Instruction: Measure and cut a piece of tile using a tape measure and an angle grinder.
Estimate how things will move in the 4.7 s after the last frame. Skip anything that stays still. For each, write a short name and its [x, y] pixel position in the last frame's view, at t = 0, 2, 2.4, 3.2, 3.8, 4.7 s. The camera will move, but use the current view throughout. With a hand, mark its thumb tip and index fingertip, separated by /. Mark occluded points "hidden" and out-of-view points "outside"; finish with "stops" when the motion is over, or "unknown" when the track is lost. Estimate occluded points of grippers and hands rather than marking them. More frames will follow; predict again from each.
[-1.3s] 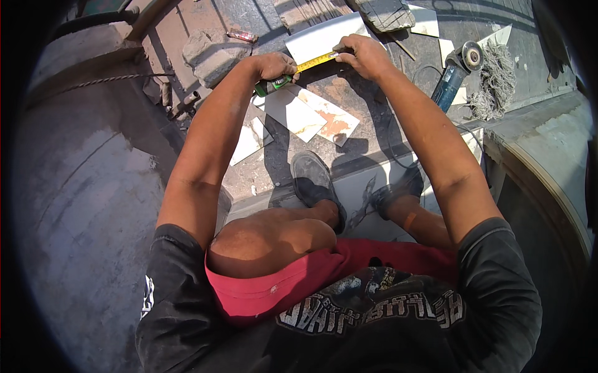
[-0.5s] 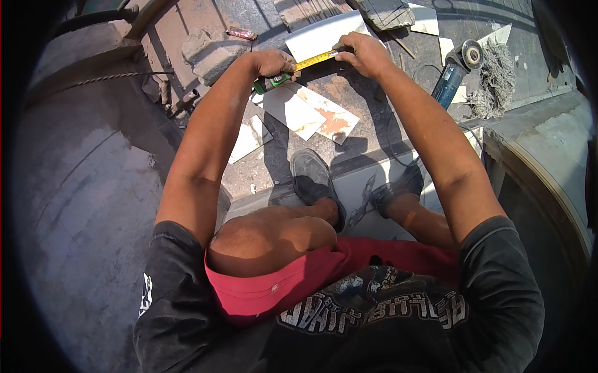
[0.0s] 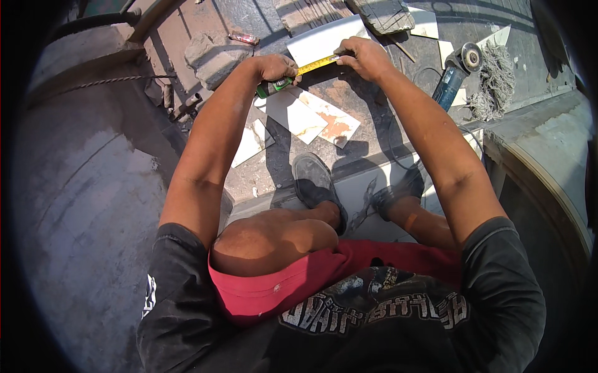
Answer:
green tape measure: [273, 87] [259, 59] stops
left hand: [297, 73]/[297, 82] [282, 47]/[283, 54] stops
right hand: [339, 58]/[341, 50] [325, 32]/[328, 20] stops

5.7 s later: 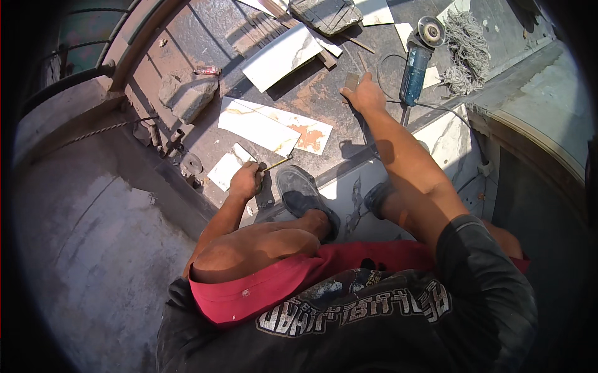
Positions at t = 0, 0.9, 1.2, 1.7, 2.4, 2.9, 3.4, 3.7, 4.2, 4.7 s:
long white rectangular tile: [282, 58] [278, 58] [284, 49] [295, 31] [293, 31] [286, 33] stops
blue angle grinder: [419, 62] [419, 54] [420, 54] [417, 53] [397, 48] [305, 74] [328, 62] [328, 58] [318, 60] [349, 56]
left hand: [261, 173]/[257, 171] [265, 89]/[255, 51] [270, 81]/[261, 49] [286, 64]/[271, 24] [288, 55]/[265, 24] [330, 86]/[331, 81] [340, 113]/[299, 71] [344, 117]/[299, 68] [341, 116]/[294, 75] [361, 119]/[320, 64]
right hand: [343, 89]/[366, 81] [392, 76]/[418, 77] [392, 76]/[416, 76] [394, 77]/[419, 77] [391, 75]/[385, 64] [324, 121]/[314, 87] [318, 63]/[314, 57] [323, 41]/[338, 55] [311, 43]/[343, 52] [347, 48]/[336, 54]

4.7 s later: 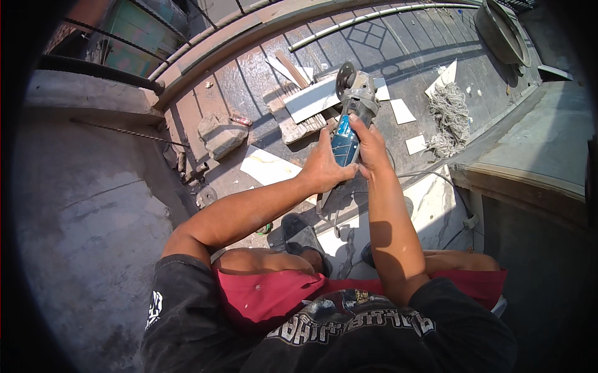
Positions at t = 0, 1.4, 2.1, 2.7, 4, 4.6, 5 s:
blue angle grinder: [350, 119] [345, 124] [334, 124] [335, 123] [333, 121] [344, 121] [348, 105]
left hand: [357, 168]/[331, 127] [348, 171]/[325, 131] [343, 169]/[316, 133] [342, 169]/[318, 134] [343, 163]/[316, 131] [345, 168]/[326, 131] [305, 140]/[297, 120]
right hand: [350, 116]/[343, 121] [337, 120]/[338, 125] [333, 113]/[340, 130] [332, 115]/[342, 129] [347, 106]/[327, 120] [333, 131]/[332, 122] [341, 127]/[358, 113]

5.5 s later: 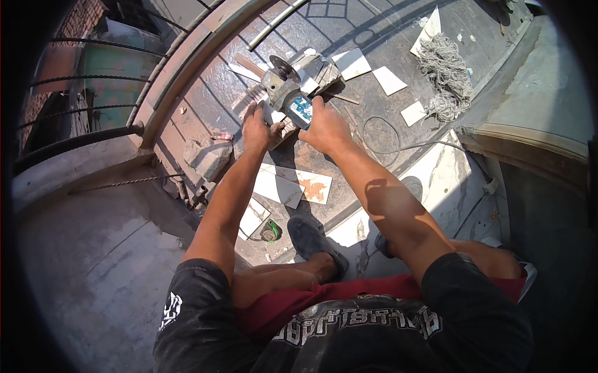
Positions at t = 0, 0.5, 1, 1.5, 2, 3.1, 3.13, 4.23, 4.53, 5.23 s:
blue angle grinder: [296, 107] [276, 112] [275, 107] [278, 110] [282, 116] [278, 107] [278, 108] [280, 109] stops
left hand: [282, 126]/[263, 106] [271, 124]/[255, 113] [272, 125]/[256, 115] [276, 125]/[260, 118] [275, 130]/[256, 113] [280, 125]/[258, 110] stops
right hand: [305, 134]/[320, 108] [287, 133]/[296, 111] [286, 127]/[294, 105] [286, 131]/[297, 107] [291, 135]/[300, 113] [288, 126]/[296, 105] [288, 126]/[296, 105] [287, 128]/[297, 106] [287, 128]/[298, 106] [291, 130]/[301, 108]

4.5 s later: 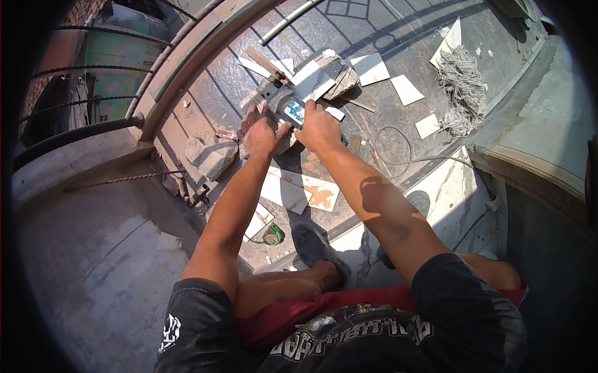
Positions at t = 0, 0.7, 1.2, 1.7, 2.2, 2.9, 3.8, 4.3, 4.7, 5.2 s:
blue angle grinder: [292, 110] [295, 112] [296, 113] [298, 116] [300, 118] [303, 122] [308, 126] [309, 127] [313, 130] [318, 134]
right hand: [299, 131]/[312, 109] [303, 133]/[315, 111] [305, 136]/[315, 114] [304, 137]/[317, 117] [306, 138]/[319, 119] [308, 142]/[323, 122] [312, 147]/[327, 121] [313, 149]/[329, 123] [316, 152]/[331, 128] [321, 155]/[336, 132]

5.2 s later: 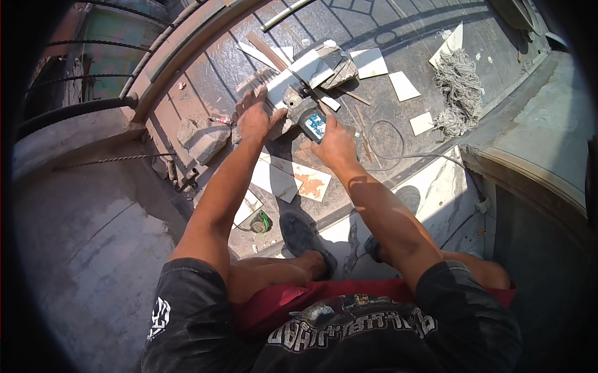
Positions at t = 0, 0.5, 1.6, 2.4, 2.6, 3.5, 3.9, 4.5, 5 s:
blue angle grinder: [312, 122] [310, 119] [298, 105] [297, 104] [297, 105] [300, 110] [301, 109] [305, 116] [308, 118]
right hand: [314, 144]/[330, 122] [313, 142]/[328, 121] [302, 128]/[317, 108] [302, 128]/[316, 107] unknown

